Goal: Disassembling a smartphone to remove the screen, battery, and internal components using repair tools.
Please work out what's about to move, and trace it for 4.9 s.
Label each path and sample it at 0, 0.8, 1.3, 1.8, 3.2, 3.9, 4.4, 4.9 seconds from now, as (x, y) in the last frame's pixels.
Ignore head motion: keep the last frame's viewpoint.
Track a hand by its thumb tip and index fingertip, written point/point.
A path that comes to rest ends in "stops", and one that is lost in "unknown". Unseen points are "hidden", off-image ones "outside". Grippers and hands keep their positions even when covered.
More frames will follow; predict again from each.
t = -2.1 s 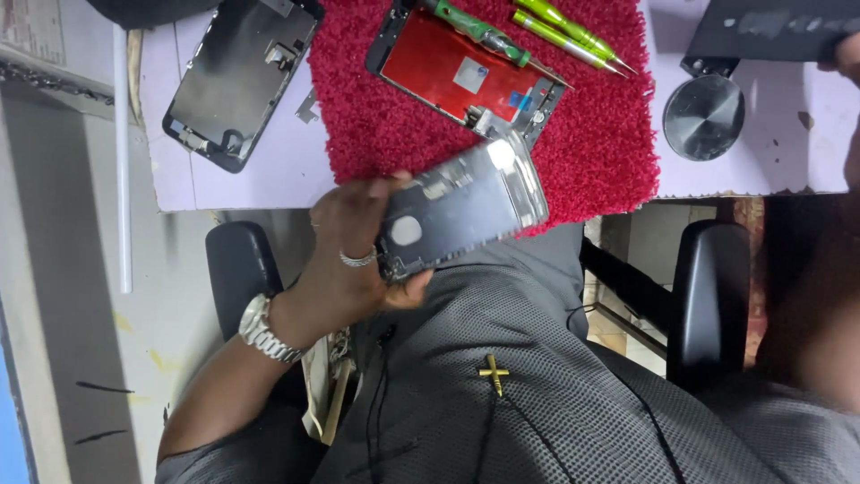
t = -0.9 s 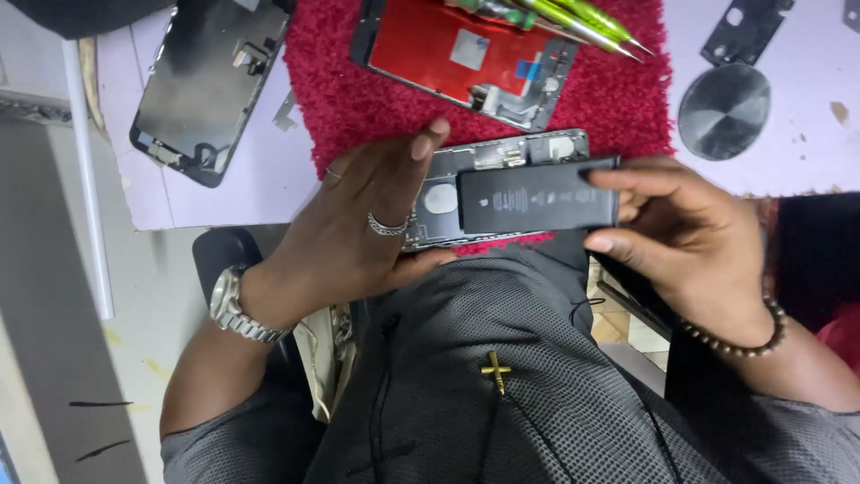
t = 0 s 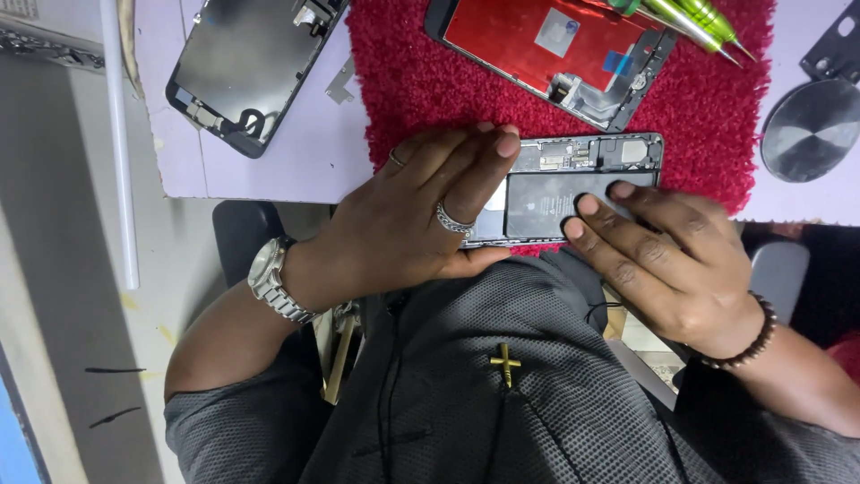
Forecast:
open phone chassis: (537, 191) (540, 192) (543, 191) (542, 186) (541, 194) (541, 194) (546, 198) (549, 206)
black phone battery: (578, 203) (577, 207) (585, 203) (597, 217) (544, 210) (543, 209) (546, 213) (548, 219)
left hand: (509, 248)/(508, 143) (512, 254)/(504, 148) (512, 251)/(507, 151) (513, 252)/(505, 151) (510, 257)/(505, 153) (518, 254)/(517, 161) (516, 282)/(528, 207) (530, 246)/(550, 212)
right hand: (593, 240)/(573, 224) (608, 243)/(665, 194) (626, 244)/(689, 188) (636, 271)/(701, 226) (580, 242)/(604, 228) (571, 260)/(579, 227) (573, 239)/(574, 243) (572, 268)/(589, 253)

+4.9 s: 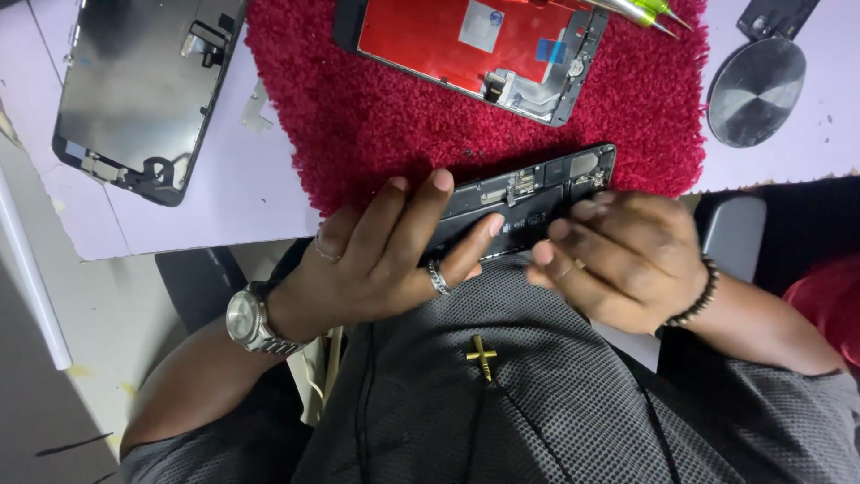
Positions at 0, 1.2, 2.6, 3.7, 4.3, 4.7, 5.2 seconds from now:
open phone chassis: (500, 210) (505, 216) (482, 220) (481, 223) (482, 219) stops
black phone battery: (500, 223) (506, 231) (485, 236) (488, 237) (485, 233) stops
left hand: (487, 252)/(498, 220) (484, 250)/(494, 224) (476, 275)/(486, 200) (490, 262)/(498, 199) (490, 275)/(497, 201) (479, 268)/(483, 213) (484, 236)/(502, 204)
right hand: (533, 269)/(546, 254) (527, 214)/(522, 213) (511, 254)/(538, 196) (522, 253)/(537, 203) (525, 247)/(541, 202) (528, 245)/(546, 205) (525, 252)/(577, 225)

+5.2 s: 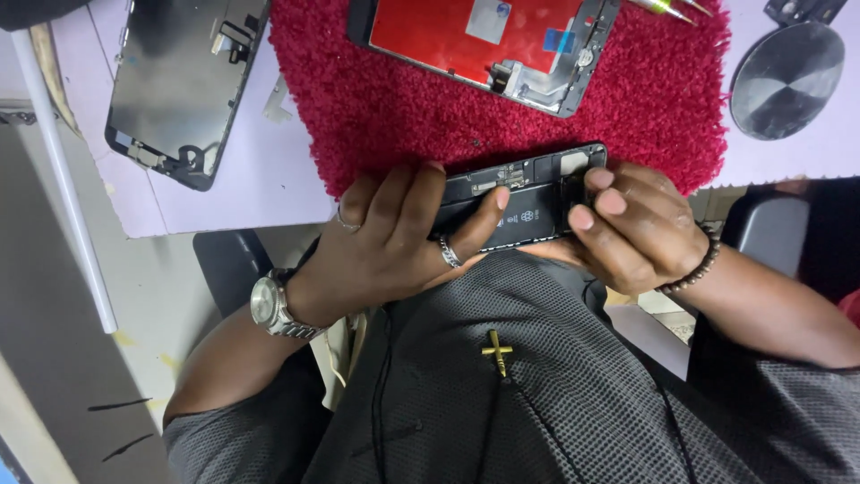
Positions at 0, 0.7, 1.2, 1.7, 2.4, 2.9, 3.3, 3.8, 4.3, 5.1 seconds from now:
black phone battery: (494, 221) (481, 223) (482, 223) (471, 210) (470, 220) (470, 220) (468, 219) (488, 215) hidden hidden
phone screen with silver backplate: (188, 74) (188, 74) (188, 74) (188, 74) (187, 55) (177, 50) (213, 53) (274, 98) (367, 155) (495, 202)
green screwdriver with black cap: hidden hidden hidden outside outside outside (514, 261) (530, 256) (567, 252) (635, 246)
left hand: (489, 224)/(505, 192) (492, 253)/(457, 215) outside outside (199, 102)/(92, 25) (232, 84)/(94, 26) (261, 92)/(163, 136) (326, 164)/(106, 106) (402, 218)/(262, 159) (484, 275)/(482, 119)
right hand: (534, 243)/(583, 215) (518, 267)/(510, 189) (499, 278)/(522, 170) (490, 286)/(507, 157) outside outside (478, 326)/(488, 184) (500, 288)/(501, 149) outside (585, 239)/(594, 175)

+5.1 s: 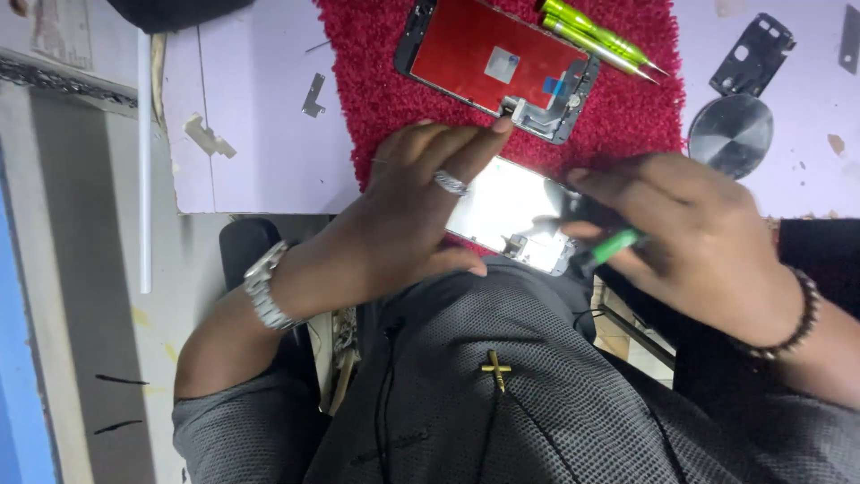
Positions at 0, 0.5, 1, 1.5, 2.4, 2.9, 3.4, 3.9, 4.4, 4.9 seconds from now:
phone screen with silver backplate: (500, 208) (496, 197) (495, 194) (489, 205) (471, 186) (470, 183) (472, 181) (469, 183) (469, 191) (462, 190)
green screwdriver with black cap: (615, 246) (632, 160) (738, 13) (664, 46) (534, 104) (576, 113) (576, 112) (520, 146) (469, 98) (468, 124)
left hand: (487, 268)/(497, 127) (447, 227)/(441, 187) (429, 222)/(433, 194) (431, 260)/(422, 201) (433, 255)/(418, 163) (431, 255)/(418, 160) (432, 255)/(419, 158) (430, 255)/(421, 155) (402, 149)/(401, 113) (394, 130)/(404, 114)
right hand: (574, 234)/(582, 182) (635, 148)/(616, 126) (710, 30)/outside (751, 47)/(746, 22) (509, 137)/(535, 32) (533, 164)/(500, 140) (539, 180)/(508, 148) (495, 162)/(481, 115) (443, 137)/(476, 46) (460, 161)/(484, 83)

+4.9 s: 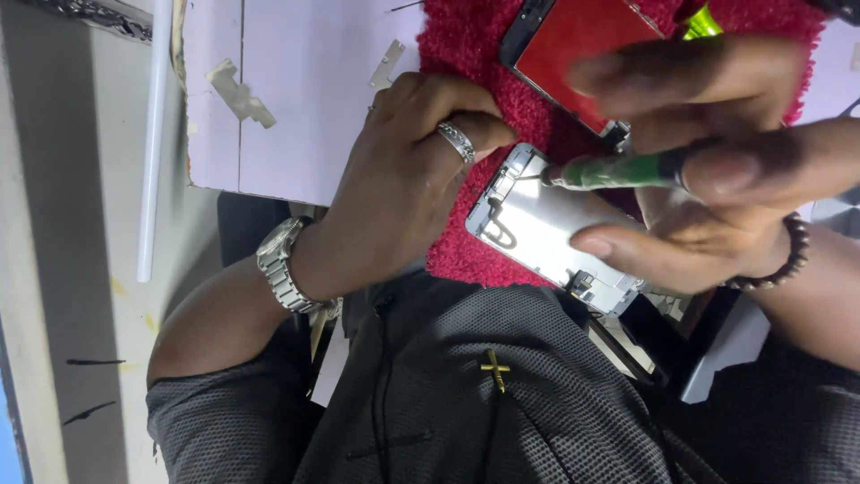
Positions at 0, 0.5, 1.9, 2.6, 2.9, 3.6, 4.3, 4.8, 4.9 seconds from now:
green screwdriver with black cap: (615, 172) (619, 162) (678, 95) (645, 182) (612, 190) (622, 209) (584, 230) (588, 218) (580, 223)
left hand: (482, 136)/(505, 124) (461, 134)/(502, 122) (508, 142)/(496, 134) (490, 130)/(478, 130) (488, 149)/(511, 135) (509, 178)/(504, 157) (518, 177)/(472, 171) (516, 174)/(482, 157) (515, 177)/(473, 175)
right hand: (592, 213)/(719, 164) (618, 189)/(715, 166) (636, 122)/(719, 35) (611, 196)/(643, 143) (597, 207)/(719, 158) (604, 226)/(584, 181) (675, 272)/(593, 193) (631, 277)/(563, 209) (611, 288)/(592, 198)

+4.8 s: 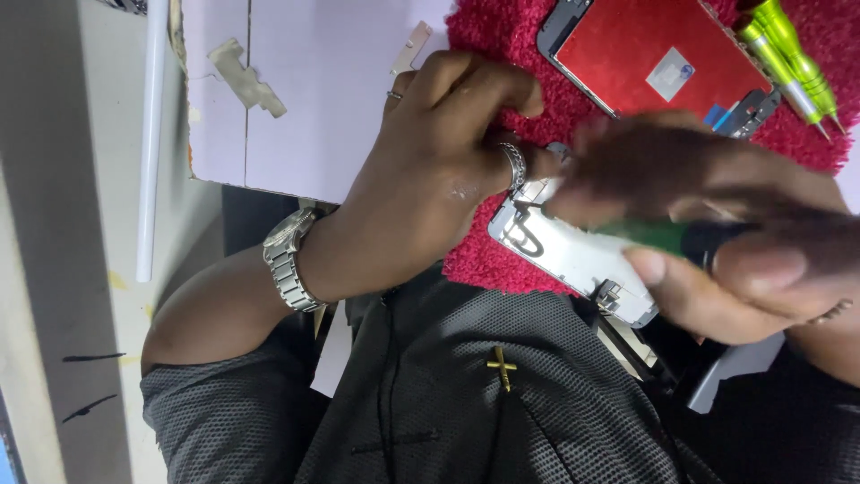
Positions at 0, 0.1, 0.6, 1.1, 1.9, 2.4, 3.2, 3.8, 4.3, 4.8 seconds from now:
phone screen with silver backplate: (580, 239) (581, 240) (580, 240) (585, 239) (585, 237) (585, 237) (588, 235) (592, 246) (596, 248) (608, 241)
green screwdriver with black cap: (648, 234) (635, 236) (627, 242) (638, 225) (648, 216) (652, 204) (635, 228) (639, 254) (637, 216) (712, 169)
left hand: (554, 175)/(515, 153) (553, 177)/(505, 172) (550, 168)/(518, 143) (553, 168)/(521, 162) (516, 134)/(514, 138) (516, 131)/(494, 143) (525, 129)/(502, 154) (521, 154)/(521, 154) (521, 140)/(516, 146) (509, 175)/(504, 170)
right hand: (694, 302)/(619, 222) (663, 309)/(654, 212) (662, 309)/(655, 226) (632, 289)/(689, 241) (734, 242)/(635, 164) (663, 231)/(639, 140) (639, 248)/(623, 201) (645, 323)/(691, 311) (568, 247)/(728, 226) (621, 199)/outside

